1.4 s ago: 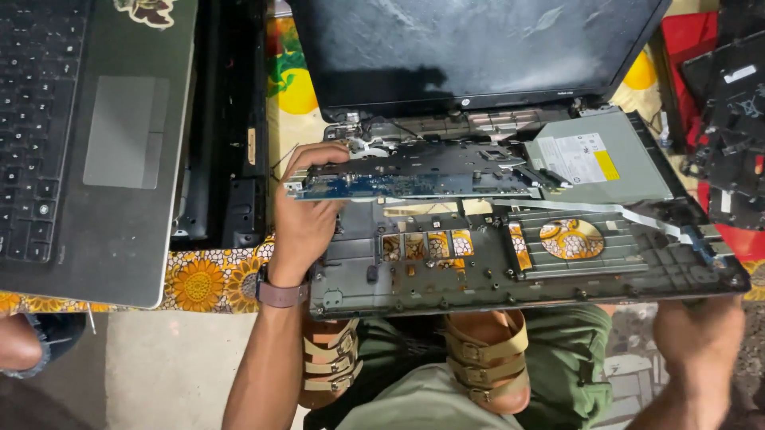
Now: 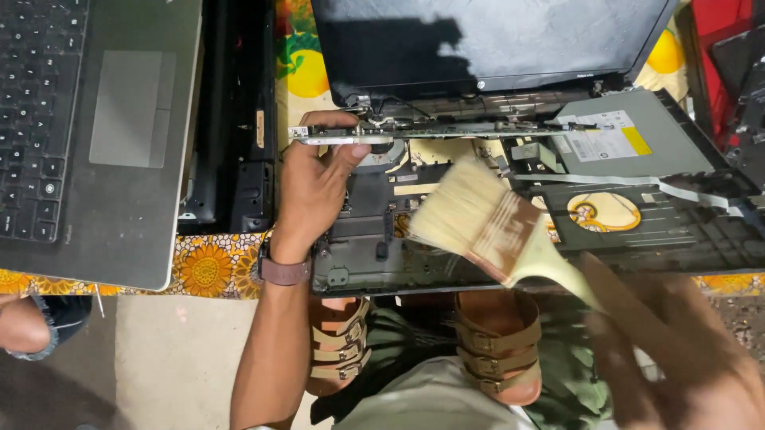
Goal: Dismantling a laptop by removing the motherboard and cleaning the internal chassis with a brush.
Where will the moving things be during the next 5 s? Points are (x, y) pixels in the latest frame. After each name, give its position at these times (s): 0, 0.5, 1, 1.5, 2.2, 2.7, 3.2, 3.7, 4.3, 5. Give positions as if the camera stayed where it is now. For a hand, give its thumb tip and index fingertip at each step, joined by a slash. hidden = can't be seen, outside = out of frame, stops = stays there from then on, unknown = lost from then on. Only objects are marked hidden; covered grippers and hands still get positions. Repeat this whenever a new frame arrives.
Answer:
laptop motherboard: (436, 131) (434, 129) (436, 127) (443, 127) (444, 129) (435, 122) (439, 118) (448, 115) (449, 110) (475, 99)
wide paintbrush with cream handle: (521, 248) (475, 179) (481, 168) (528, 164) (525, 156) (515, 187) (569, 183) (468, 208) (449, 177) (471, 171)
left hand: (363, 142)/(353, 127) (361, 141)/(350, 125) (360, 137)/(351, 122) (361, 138)/(349, 125) (360, 138)/(351, 126) (356, 138)/(348, 123) (352, 134)/(343, 118) (356, 134)/(349, 119) (357, 133)/(346, 104) (347, 127)/(333, 84)
right hand: (586, 313)/(573, 250) (518, 251)/(514, 202) (530, 234)/(525, 186) (566, 222)/(567, 180) (574, 204)/(572, 164) (592, 271)/(579, 221) (623, 274)/(626, 227) (538, 272)/(530, 234) (524, 276)/(506, 230) (569, 293)/(562, 248)

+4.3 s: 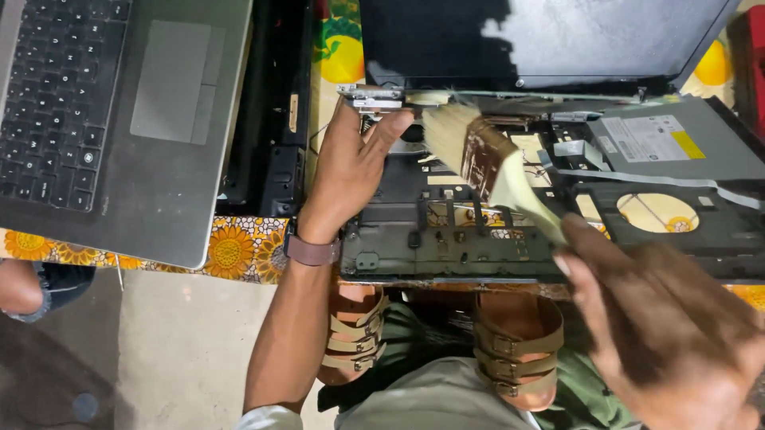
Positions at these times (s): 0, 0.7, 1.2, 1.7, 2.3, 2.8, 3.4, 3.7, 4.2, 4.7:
laptop motherboard: (500, 103) (530, 92) (503, 103) (509, 101) (503, 96) (497, 106) (502, 97) (496, 101) (499, 94) (492, 97)
wide paintbrush with cream handle: (500, 171) (526, 166) (393, 231) (409, 218) (467, 180) (430, 212) (524, 205) (422, 158) (477, 170) (440, 162)
left hand: (403, 120)/(391, 90) (395, 114)/(381, 70) (398, 120)/(379, 75) (383, 127)/(378, 91) (387, 120)/(380, 80) (378, 120)/(372, 69) (370, 113)/(378, 70) (365, 115)/(373, 71) (365, 107)/(382, 101) (360, 108)/(376, 85)
right hand: (574, 277)/(556, 229) (626, 298)/(621, 251) (482, 313)/(469, 274) (492, 316)/(480, 251) (518, 287)/(525, 232) (490, 300)/(477, 249) (566, 317)/(561, 260) (500, 256)/(474, 197) (532, 254)/(525, 204) (493, 232)/(478, 184)

